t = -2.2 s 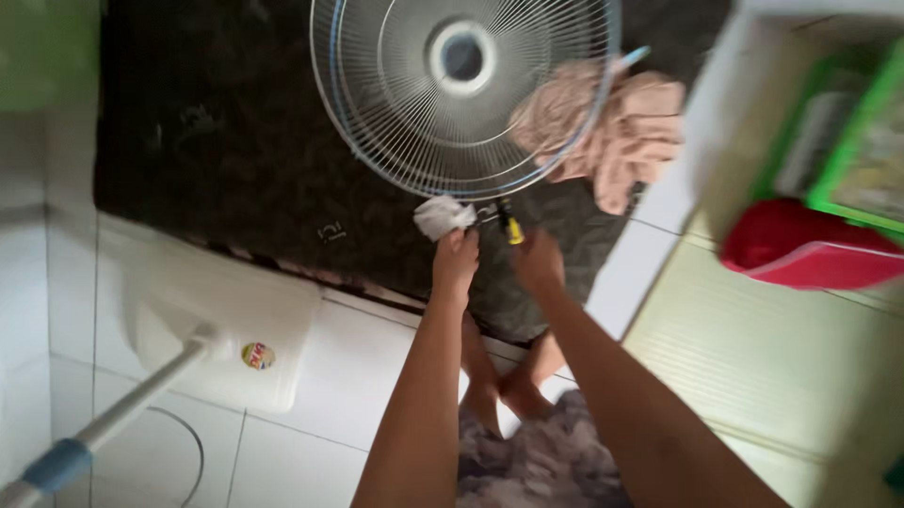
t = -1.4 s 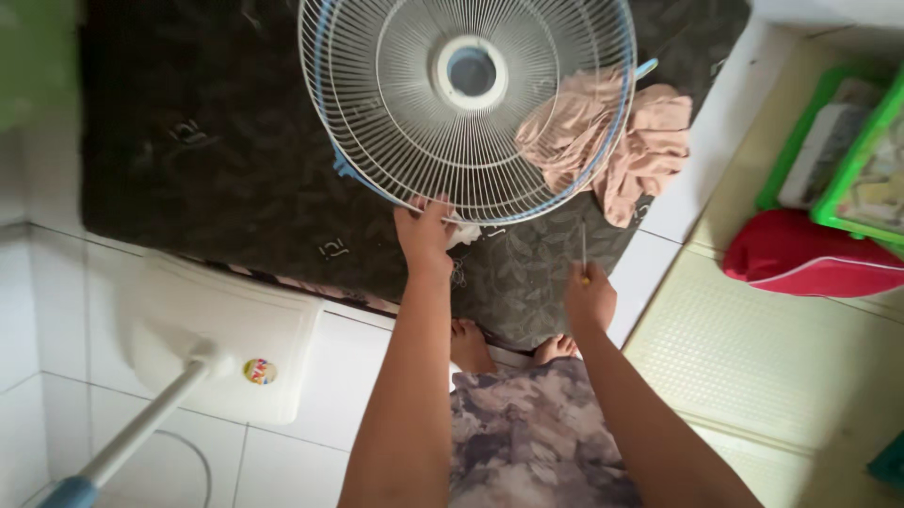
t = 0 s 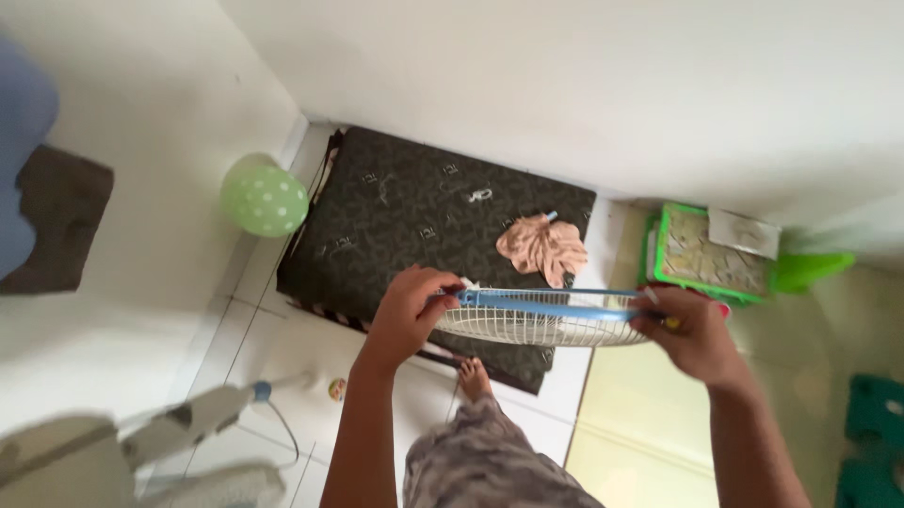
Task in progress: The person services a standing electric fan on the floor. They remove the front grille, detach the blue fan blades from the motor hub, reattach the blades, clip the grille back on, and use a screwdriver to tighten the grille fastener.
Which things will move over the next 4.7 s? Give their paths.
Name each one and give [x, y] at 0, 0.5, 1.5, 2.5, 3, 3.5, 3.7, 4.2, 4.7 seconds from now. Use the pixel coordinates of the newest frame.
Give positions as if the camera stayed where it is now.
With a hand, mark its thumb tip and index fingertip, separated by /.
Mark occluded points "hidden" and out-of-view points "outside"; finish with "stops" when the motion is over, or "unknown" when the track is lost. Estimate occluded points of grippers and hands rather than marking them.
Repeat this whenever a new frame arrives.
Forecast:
white wire fan grille with blue rim: [544, 316] [583, 493] outside outside outside outside outside outside outside
black and yellow screwdriver: [664, 320] [779, 412] outside outside outside outside outside outside outside
left hand: [453, 302]/[456, 288] outside outside outside outside outside outside outside [161, 493]/[170, 483]
right hand: [637, 325]/[636, 308] [728, 424]/[713, 398] outside outside outside outside outside outside outside

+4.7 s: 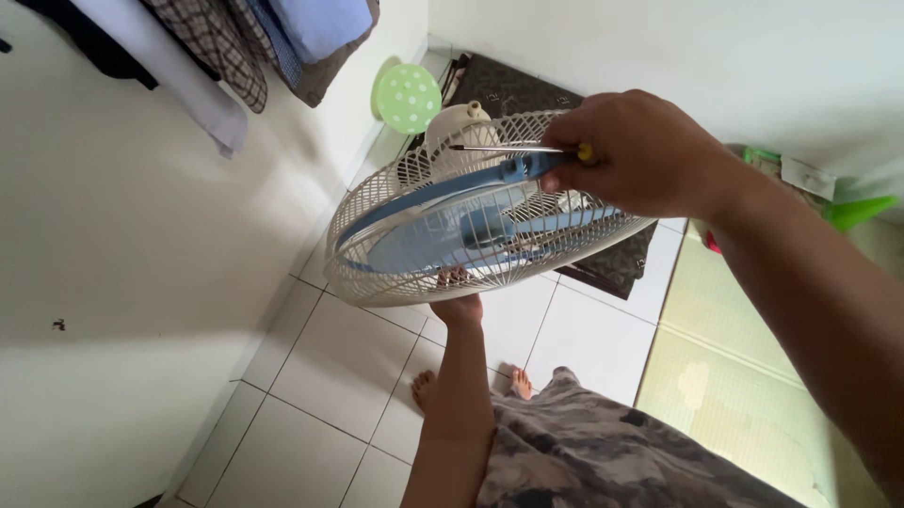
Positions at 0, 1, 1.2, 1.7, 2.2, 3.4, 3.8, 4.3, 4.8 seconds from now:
white wire fan grille with blue rim: [492, 234] [483, 247] [481, 249] [475, 250] [476, 235] [492, 245] [536, 260] [515, 244] [491, 234]
black and yellow screwdriver: [582, 152] [604, 196] [605, 206] [556, 196] [551, 153] [497, 165] [543, 129] [580, 115] [553, 147]
left hand: [421, 259]/[433, 249] [420, 280]/[442, 256] [416, 288]/[437, 262] [408, 293]/[438, 255] [408, 285]/[426, 263] [421, 288]/[455, 262] [432, 291]/[465, 264] [413, 300]/[452, 262] [407, 270]/[413, 255]
right hand: [539, 186]/[547, 161] [549, 194]/[544, 163] [548, 202]/[543, 171] [512, 205]/[502, 172] [507, 176]/[500, 140] [463, 202]/[453, 171] [509, 181]/[499, 154] [533, 169]/[511, 135] [504, 171]/[485, 139]

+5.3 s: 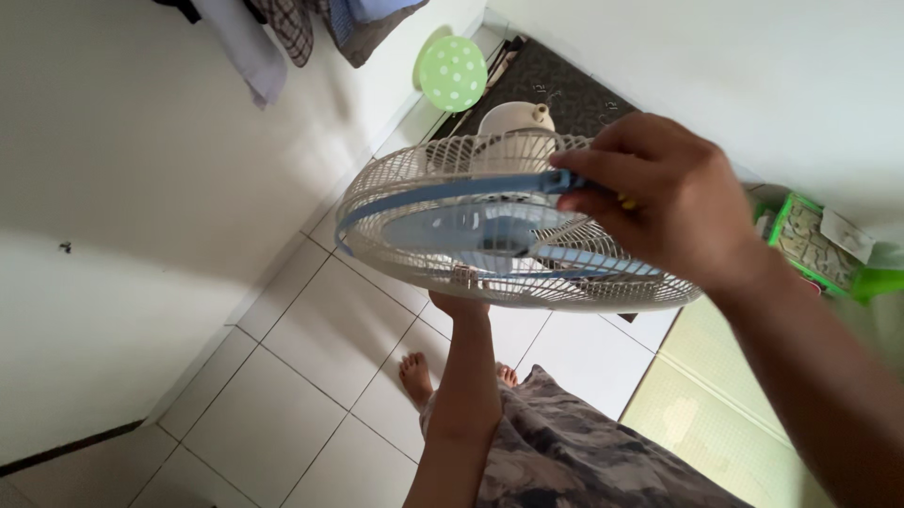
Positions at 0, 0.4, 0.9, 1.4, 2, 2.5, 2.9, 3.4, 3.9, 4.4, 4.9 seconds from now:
white wire fan grille with blue rim: [518, 247] [506, 249] [501, 240] [493, 238] [494, 233] [496, 233] [499, 233] [498, 237] stops
black and yellow screwdriver: [626, 202] [605, 208] [602, 207] [579, 234] [566, 240] [588, 235] [574, 234] [585, 225] [585, 234] [587, 237] [589, 245]
left hand: [419, 268]/[443, 253] [420, 264]/[447, 254] [416, 250]/[438, 245] [403, 251]/[428, 234] [402, 241]/[427, 219] [408, 244]/[429, 231] [414, 257]/[429, 241] [419, 261]/[436, 253] [414, 256]/[433, 241] [412, 250]/[431, 234] [414, 255]/[430, 245]
right hand: [557, 203]/[560, 163] [535, 197]/[558, 159] [556, 174]/[557, 142] [544, 178]/[548, 156] [555, 179]/[564, 165] [579, 177]/[585, 156] [571, 166]/[571, 144] [571, 178]/[569, 156] [574, 173]/[561, 151] [571, 179]/[557, 157] [572, 182]/[558, 161]

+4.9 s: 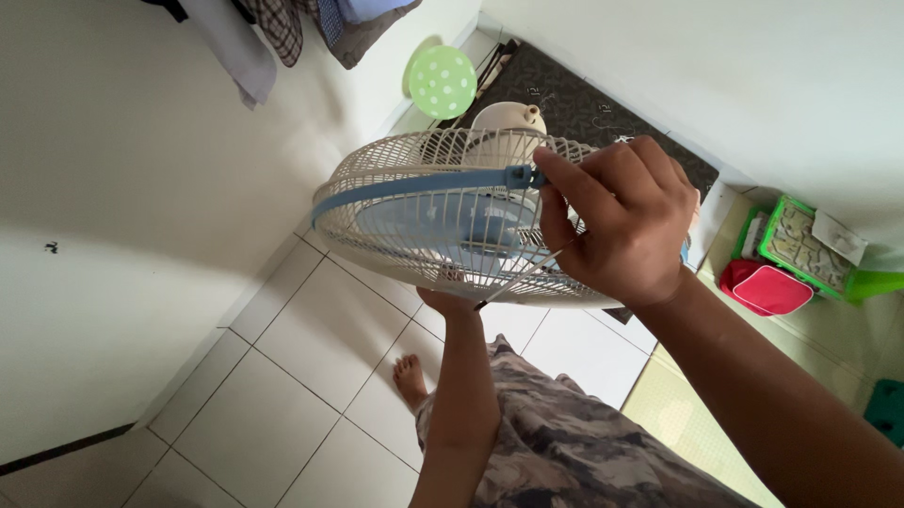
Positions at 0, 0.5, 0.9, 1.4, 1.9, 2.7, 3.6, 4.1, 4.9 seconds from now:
white wire fan grille with blue rim: [483, 241] [482, 240] [485, 242] [485, 236] [488, 233] [498, 233] [509, 241] [516, 237] [509, 229]
black and yellow screwdriver: [573, 243] [568, 246] [571, 211] [522, 189] [471, 147] [440, 141] [359, 137] [353, 133] [709, 139]
left hand: [405, 256]/[421, 246] [400, 271]/[422, 251] [398, 268]/[416, 243] [401, 267]/[412, 240] [400, 265]/[414, 231] [400, 272]/[418, 233] [404, 265]/[417, 238] [403, 266]/[424, 238] [397, 265]/[417, 227]
right hand: [556, 179]/[541, 158] [554, 177]/[542, 152] [539, 182]/[540, 160] [489, 163]/[509, 144] [445, 172]/[463, 123] [441, 146]/[412, 129] [342, 162]/[363, 136] [356, 149]/[371, 132] [648, 150]/[652, 133]

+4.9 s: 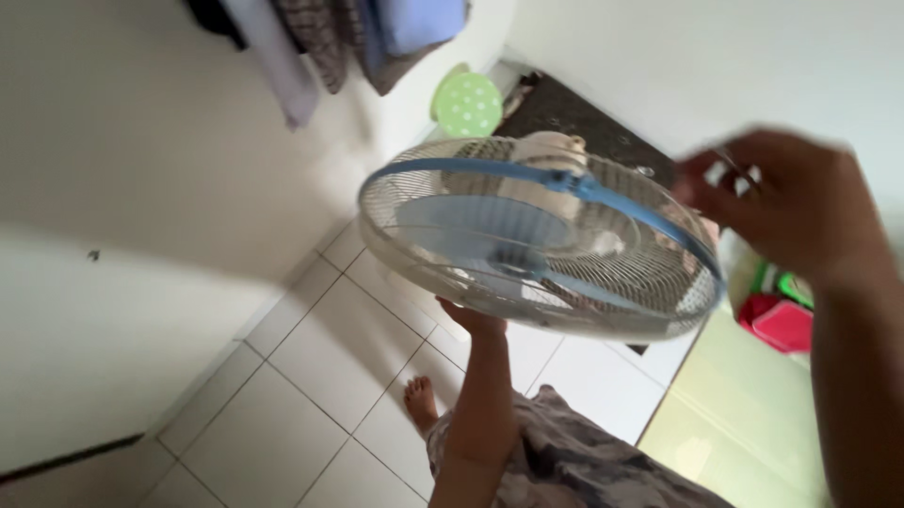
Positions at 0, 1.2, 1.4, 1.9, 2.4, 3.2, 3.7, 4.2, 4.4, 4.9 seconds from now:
white wire fan grille with blue rim: [534, 255] [503, 246] [498, 250] [499, 257] [506, 261] [512, 272] [510, 282] [523, 278] stops
black and yellow screwdriver: [749, 178] [695, 339] [685, 352] [641, 351] [634, 346] [603, 350] [601, 354] [689, 333] [713, 282] [674, 281]
left hand: [422, 286]/[443, 249] [431, 276]/[453, 252] [432, 273]/[454, 249] [429, 294]/[460, 271] [426, 291]/[474, 256] [441, 290]/[488, 249] [435, 295]/[477, 256] [380, 297]/[368, 284] [359, 279]/[332, 248] [533, 243]/[537, 208]
right hand: [686, 186]/[690, 170] [675, 287]/[683, 270] [662, 306]/[670, 280] [628, 308]/[634, 287] [643, 284]/[635, 280] [635, 284]/[606, 282] [629, 290]/[605, 289] [684, 303]/[699, 283] [700, 300]/[705, 263] [690, 297]/[671, 267]

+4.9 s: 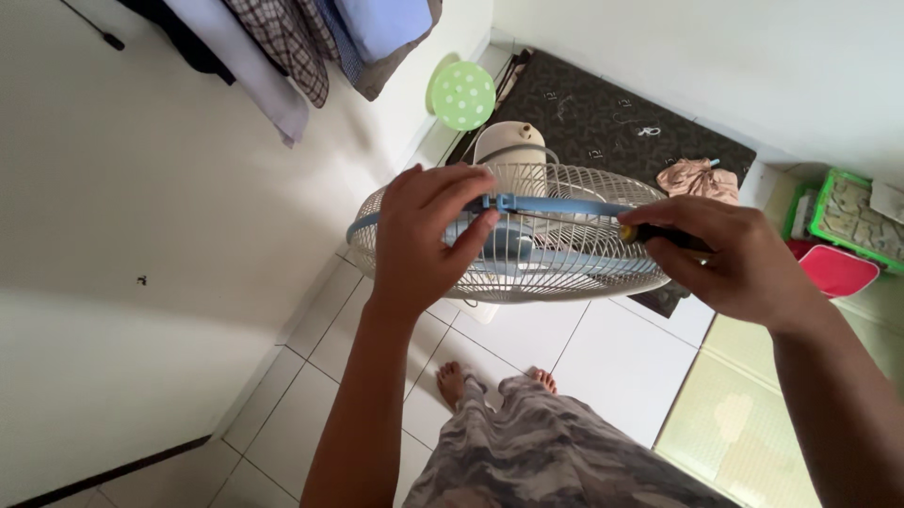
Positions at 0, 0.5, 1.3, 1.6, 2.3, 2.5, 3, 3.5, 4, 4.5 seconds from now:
black and yellow screwdriver: [634, 233] [633, 226] [647, 203] [646, 218] [652, 197] [662, 203] [648, 211] [643, 214] [636, 218] [615, 209]
left hand: [491, 215]/[488, 182] [500, 216]/[496, 189] [507, 216]/[500, 194] [507, 216]/[503, 195] [506, 212]/[502, 192] [509, 215]/[505, 195] [510, 214]/[504, 197] [511, 214]/[502, 194] [508, 214]/[500, 195] [486, 215]/[478, 196]
right hand: [651, 246]/[629, 219] [653, 237]/[627, 209] [663, 225]/[662, 187] [666, 260]/[682, 190] [713, 221]/[745, 175] [762, 186]/[736, 190] [746, 190]/[735, 179] [725, 203]/[720, 189] [704, 208]/[713, 193] [678, 227]/[706, 198]

